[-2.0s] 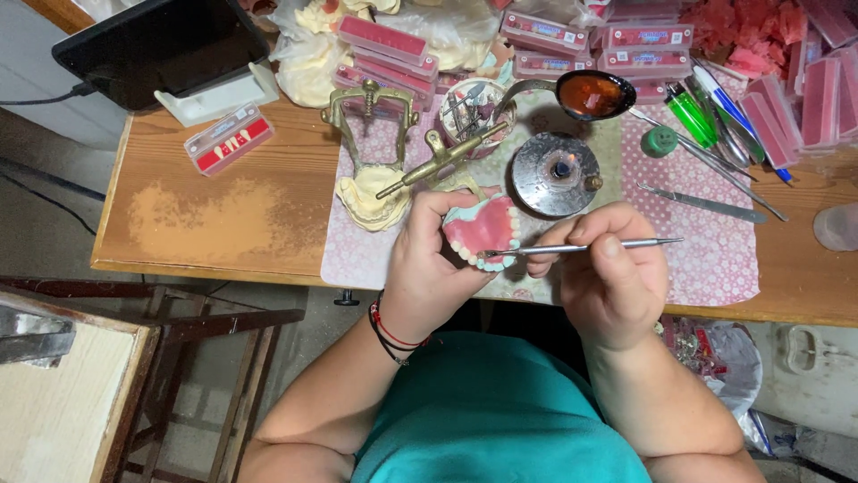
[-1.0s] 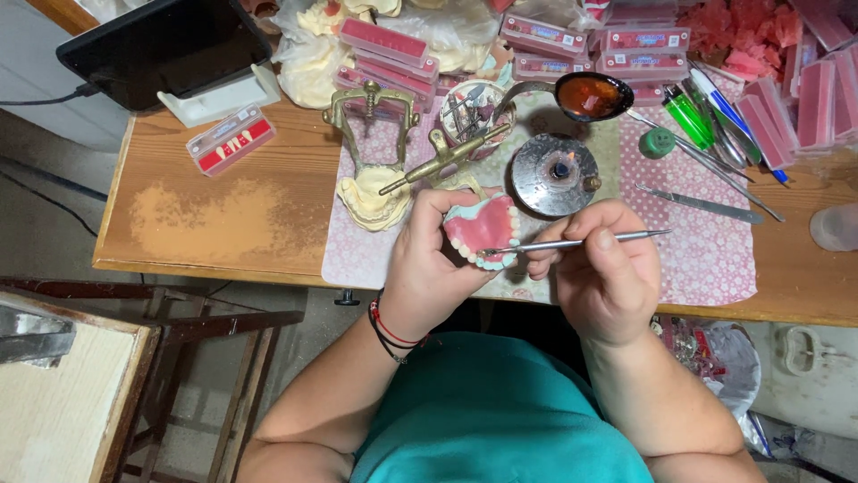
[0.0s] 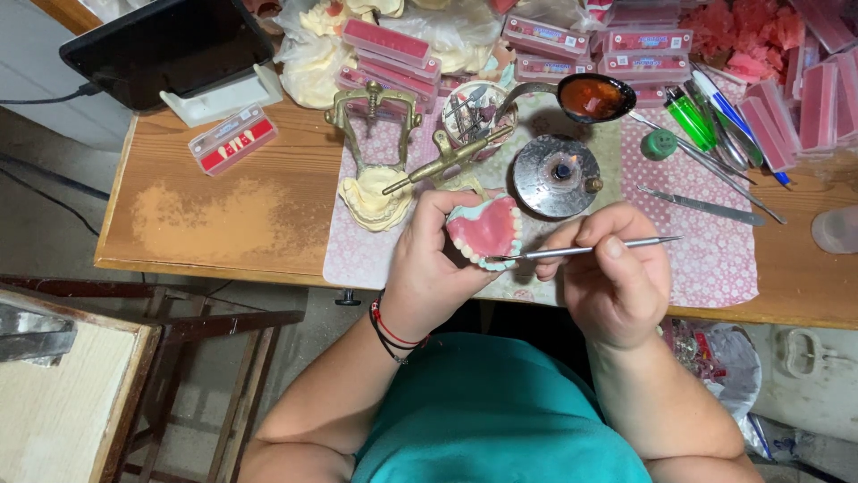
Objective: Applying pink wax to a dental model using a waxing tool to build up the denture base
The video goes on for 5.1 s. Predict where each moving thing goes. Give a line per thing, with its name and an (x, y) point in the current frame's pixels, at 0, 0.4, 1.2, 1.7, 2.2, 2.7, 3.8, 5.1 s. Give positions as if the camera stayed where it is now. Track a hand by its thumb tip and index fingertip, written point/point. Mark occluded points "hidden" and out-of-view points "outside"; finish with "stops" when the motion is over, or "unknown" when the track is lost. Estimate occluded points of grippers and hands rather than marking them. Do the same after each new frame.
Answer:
metal waxing tool: (583, 250) (583, 247) (598, 241) (605, 244) (698, 141) (696, 146) (613, 248) (626, 250)
right hand: (609, 243)/(587, 240) (611, 241)/(589, 238) (623, 234)/(600, 232) (628, 238)/(605, 235) (726, 131)/(700, 128) (707, 131)/(686, 131) (640, 250)/(614, 242) (653, 252)/(632, 240)

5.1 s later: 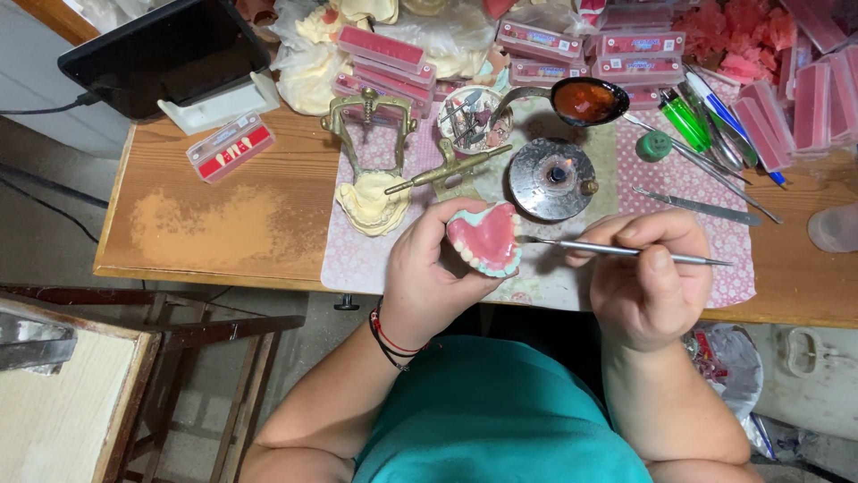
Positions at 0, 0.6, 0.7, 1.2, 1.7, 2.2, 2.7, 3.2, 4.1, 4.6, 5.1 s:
metal waxing tool: (622, 251) (615, 252) (615, 252) (624, 258) (658, 191) (658, 194) (655, 194) (657, 193) (616, 265) (624, 269) (624, 265)
right hand: (649, 252)/(628, 241) (635, 255)/(618, 243) (637, 256)/(621, 243) (639, 266)/(625, 252) (674, 177)/(647, 175) (667, 183)/(641, 180) (672, 183)/(645, 182) (674, 183)/(649, 181) (635, 273)/(603, 258) (638, 274)/(609, 262) (636, 272)/(612, 256)

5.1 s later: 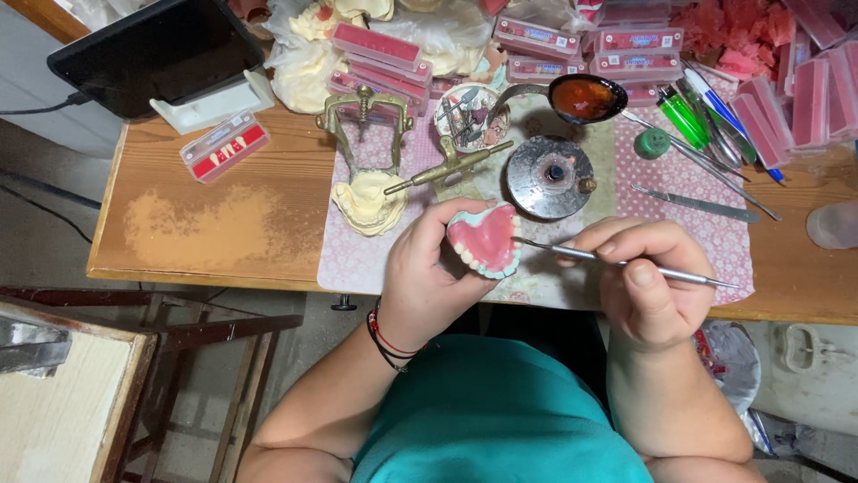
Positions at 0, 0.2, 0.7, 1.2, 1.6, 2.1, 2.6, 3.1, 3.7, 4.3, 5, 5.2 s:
metal waxing tool: (623, 263) (624, 263) (621, 265) (607, 275) (609, 287) (592, 300) (586, 312) (569, 315) (581, 305) (592, 293) (684, 147) (683, 148)
left hand: (497, 264)/(479, 210) (499, 266)/(480, 209) (500, 269)/(476, 208) (503, 268)/(473, 209) (504, 265)/(472, 209) (499, 266)/(455, 217) (498, 271)/(449, 220) (495, 272)/(444, 218) (496, 266)/(454, 216) (498, 259)/(457, 215) (498, 260)/(475, 202) (494, 256)/(475, 198)
right hand: (635, 271)/(611, 254) (637, 272)/(615, 253) (640, 269)/(621, 259) (627, 280)/(589, 266) (626, 293)/(587, 280) (614, 327)/(567, 298) (598, 338)/(557, 305) (582, 347)/(546, 313) (588, 320)/(546, 293) (598, 305)/(564, 283) (704, 135)/(681, 133) (696, 135)/(675, 134)

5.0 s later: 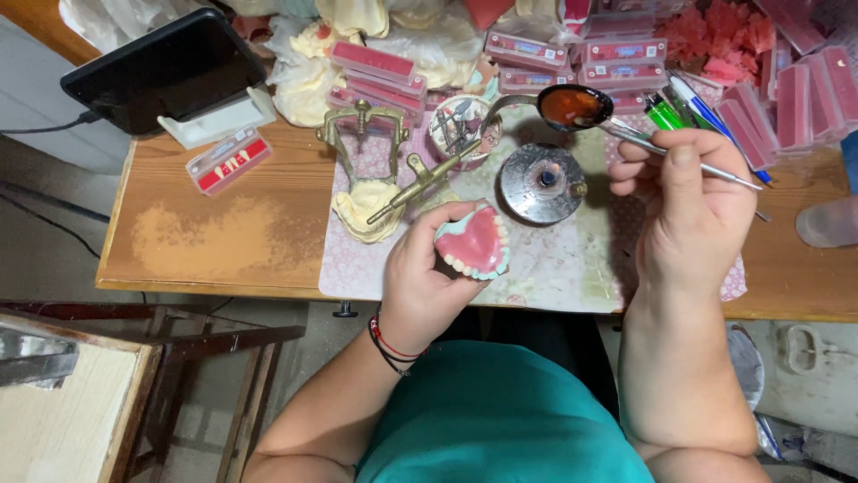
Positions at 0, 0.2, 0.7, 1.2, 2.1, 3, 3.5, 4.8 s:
metal waxing tool: (665, 153) (664, 154) (626, 248) (585, 274) (556, 313) (567, 284) (586, 301) (670, 180)
right hand: (682, 141)/(662, 140) (675, 141)/(657, 141) (647, 249)/(620, 242) (598, 289)/(574, 272) (555, 342)/(533, 307) (575, 302)/(546, 276) (591, 319)/(562, 295) (664, 179)/(663, 161)

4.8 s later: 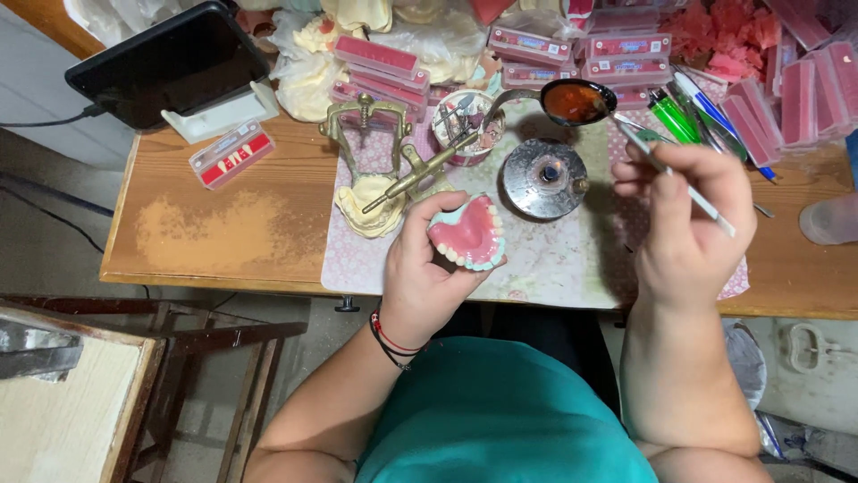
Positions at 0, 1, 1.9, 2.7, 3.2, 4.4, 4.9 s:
dental model with pink wax and teeth on a brass arm: (468, 232) (476, 243) (484, 250) (471, 249) (469, 256) (464, 256) (477, 244)
metal waxing tool: (673, 174) (623, 227) (631, 216) (626, 229) (622, 226) (698, 158) (703, 155)
left hand: (500, 262)/(457, 201) (493, 261)/(468, 218) (496, 277)/(481, 220) (442, 266)/(502, 256) (495, 283)/(531, 292) (509, 294)/(494, 266) (468, 282)/(494, 259)
right hand: (666, 173)/(666, 156) (626, 236)/(627, 220) (636, 223)/(635, 207) (630, 238)/(615, 215) (632, 237)/(618, 216) (715, 152)/(703, 150) (721, 148)/(706, 147)

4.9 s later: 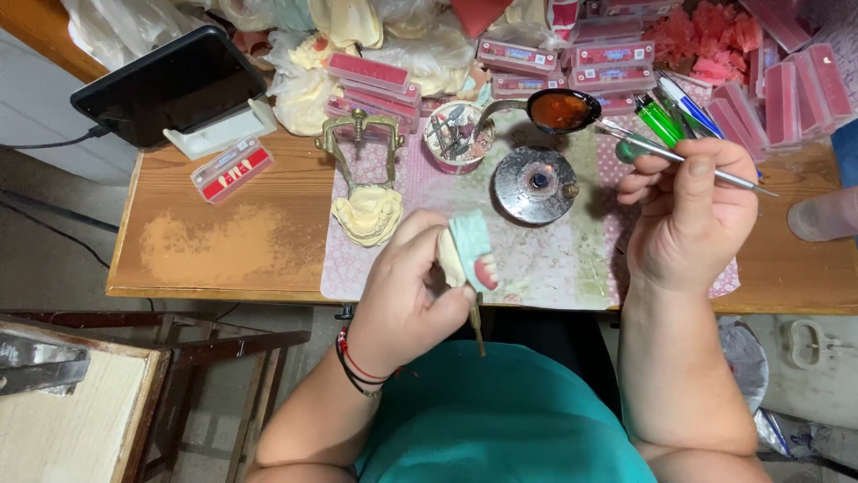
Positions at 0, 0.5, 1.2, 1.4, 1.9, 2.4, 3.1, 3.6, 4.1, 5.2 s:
dental model with pink wax and teeth on a brass arm: (469, 252) (496, 229) stops
metal waxing tool: (685, 161) (652, 146) (653, 150) (660, 151) (630, 227) (623, 237) (622, 239) (619, 244) stops
left hand: (461, 290)/(486, 266) (481, 260)/(489, 206) (488, 257)/(495, 192) (481, 257)/(493, 193) (487, 251)/(494, 198) stops
right hand: (701, 154)/(688, 153) (668, 136)/(648, 134) (656, 138)/(642, 137) (677, 144)/(657, 140) (656, 225)/(623, 221) (642, 237)/(618, 232) (638, 240)/(616, 235) (635, 246)/(614, 240) stops

